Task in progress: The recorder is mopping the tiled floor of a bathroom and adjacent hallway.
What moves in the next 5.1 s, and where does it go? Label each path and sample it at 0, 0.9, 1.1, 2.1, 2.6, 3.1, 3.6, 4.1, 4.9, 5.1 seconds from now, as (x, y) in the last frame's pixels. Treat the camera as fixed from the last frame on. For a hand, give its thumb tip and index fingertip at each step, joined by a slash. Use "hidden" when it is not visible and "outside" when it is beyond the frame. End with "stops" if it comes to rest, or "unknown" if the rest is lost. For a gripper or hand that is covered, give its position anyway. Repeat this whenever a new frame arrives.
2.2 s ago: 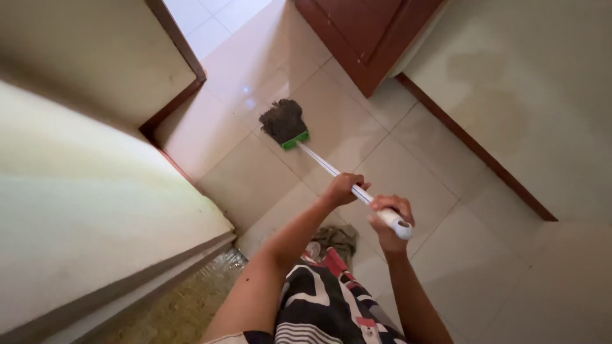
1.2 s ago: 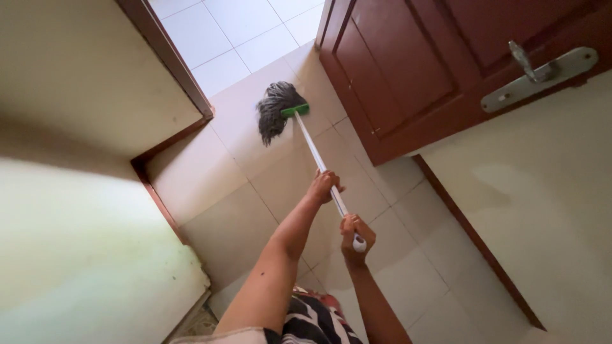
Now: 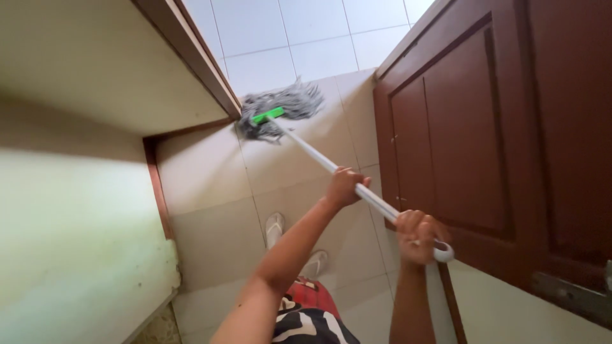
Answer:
string mop with white handle and green clamp: (314, 153) (356, 134) (321, 158) (367, 149) (302, 154) (352, 164) (394, 216) (311, 182) (250, 253) (230, 264)
left hand: (367, 180)/(360, 188) (405, 174)/(395, 187) (391, 190)/(384, 200) (406, 186)/(397, 198) (350, 188)/(345, 189) (393, 192)/(382, 204) (446, 251)/(430, 261) (361, 205)/(357, 211) (328, 246)/(323, 255) (303, 250)/(297, 263)
right hand: (426, 225)/(420, 242) (444, 224)/(441, 244) (498, 230)/(489, 242) (434, 252)/(437, 274) (409, 243)/(405, 250) (440, 271)/(438, 293) outside (419, 284)/(419, 297) (404, 311)/(416, 327) (369, 304)/(382, 315)

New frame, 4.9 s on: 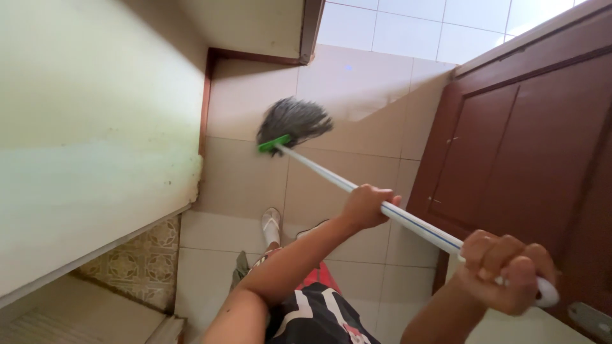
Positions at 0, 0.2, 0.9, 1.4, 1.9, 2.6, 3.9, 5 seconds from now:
string mop with white handle and green clamp: (330, 176) (306, 180) (409, 154) (372, 129) (286, 141) (329, 188) (290, 184) (337, 257)
left hand: (396, 200)/(386, 208) (367, 197)/(357, 206) (443, 195)/(428, 198) (411, 169)/(400, 172) (342, 176)/(344, 172) (385, 200)/(376, 216) (340, 219)/(338, 221) (385, 292)/(386, 294)
right hand: (509, 265)/(519, 283) (466, 251)/(473, 266) (476, 270)/(468, 286) (451, 233)/(444, 245) (412, 231)/(411, 228) (487, 332)/(485, 331) (416, 308)/(412, 320) outside

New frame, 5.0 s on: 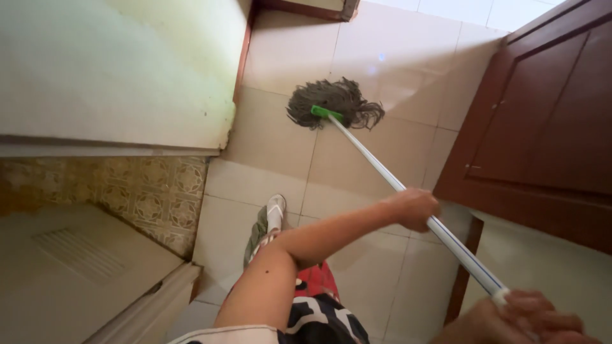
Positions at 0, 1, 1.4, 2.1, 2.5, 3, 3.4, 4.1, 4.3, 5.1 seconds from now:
string mop with white handle and green clamp: (378, 165) (278, 82) (273, 113) (260, 70) (236, 107) (247, 165) (288, 188) (428, 185) (449, 200) (309, 166)
left hand: (421, 218)/(422, 221) (335, 115)/(328, 122) (349, 122)/(340, 134) (319, 96)/(313, 98) (309, 112)/(303, 130) (327, 165)/(312, 177) (380, 221)/(370, 209) (466, 235)/(466, 231) (473, 257)/(466, 253) (347, 203)/(339, 201)
right hand: (549, 295)/(576, 305) (359, 161)/(354, 178) (422, 162)/(428, 178) (362, 149)/(354, 163) (354, 150)/(362, 170) (418, 158)/(421, 186) (541, 217)/(540, 226) outside outside (424, 281)/(408, 284)

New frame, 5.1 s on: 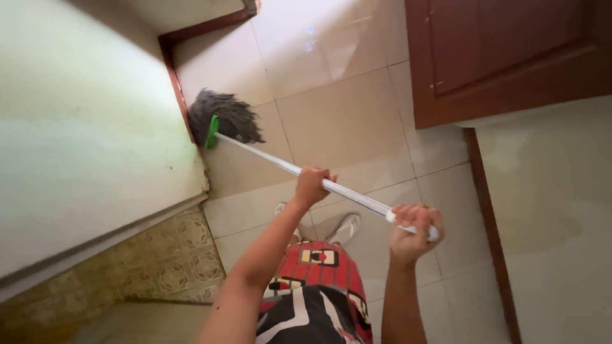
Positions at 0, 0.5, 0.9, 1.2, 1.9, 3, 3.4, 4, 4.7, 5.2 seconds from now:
string mop with white handle and green clamp: (282, 164) (389, 99) (469, 133) (431, 167) (293, 213) (274, 244) (286, 261) (450, 212) (480, 227) (449, 81)
left hand: (336, 179)/(328, 182) (418, 133)/(416, 128) (499, 172)/(480, 174) (499, 200)/(475, 203) (350, 193)/(341, 208) (343, 227)/(336, 235) (344, 241)/(340, 249) (477, 242)/(473, 244) (488, 260)/(470, 256) (409, 122)/(429, 106)
right hand: (434, 213)/(422, 223) (513, 207)/(499, 219) outside/(605, 267) outside (464, 241)/(469, 242) (438, 261)/(445, 276) (448, 297)/(455, 303) outside outside (473, 152)/(467, 158)

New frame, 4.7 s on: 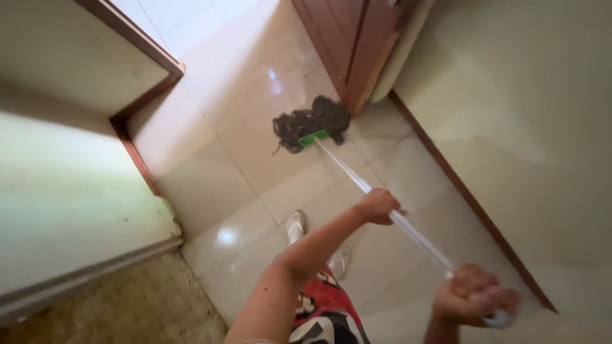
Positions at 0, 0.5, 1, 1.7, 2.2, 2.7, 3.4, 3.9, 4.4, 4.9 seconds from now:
string mop with white handle and green clamp: (357, 179) (298, 67) (374, 129) (416, 202) (391, 226) (388, 228) (351, 128) (337, 131) (356, 135) (420, 217)
reddish-brown wooden door: (349, 43) (349, 43) (349, 43) (344, 28) (340, 13) (305, 24) outside outside outside outside
left hand: (402, 212)/(387, 215) (305, 114)/(314, 94) (409, 200)/(427, 164) unknown
right hand: (493, 284)/(490, 300) (314, 114)/(313, 122) (469, 208)/(472, 210) (514, 315)/(521, 313) (453, 333)/(453, 319) (404, 317)/(410, 306) (353, 167)/(358, 161) (335, 160)/(342, 153) (355, 168)/(362, 158) (439, 283)/(433, 272)

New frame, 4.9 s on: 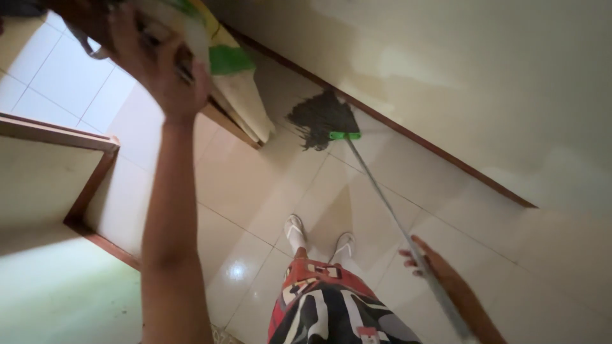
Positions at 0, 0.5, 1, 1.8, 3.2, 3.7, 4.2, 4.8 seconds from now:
string mop with white handle and green clamp: (380, 194) (393, 179) (309, 166) (377, 163) (302, 165) (238, 163) (264, 147) (172, 129)
reddish-brown wooden door: (167, 43) (257, 68) stops
left hand: (203, 54)/(193, 45) (427, 209)/(424, 205) (351, 187)/(349, 191) (415, 182)/(407, 191) (341, 183)/(339, 181) (290, 166)/(279, 172) (311, 148)/(310, 163) (230, 130)/(226, 136)
right hand: (417, 246)/(411, 236) (548, 280)/(535, 272) (426, 246)/(418, 258) (423, 241)/(424, 259) (403, 236)/(396, 246) (319, 200)/(324, 211) (352, 213)/(363, 217) (237, 152)/(245, 165)

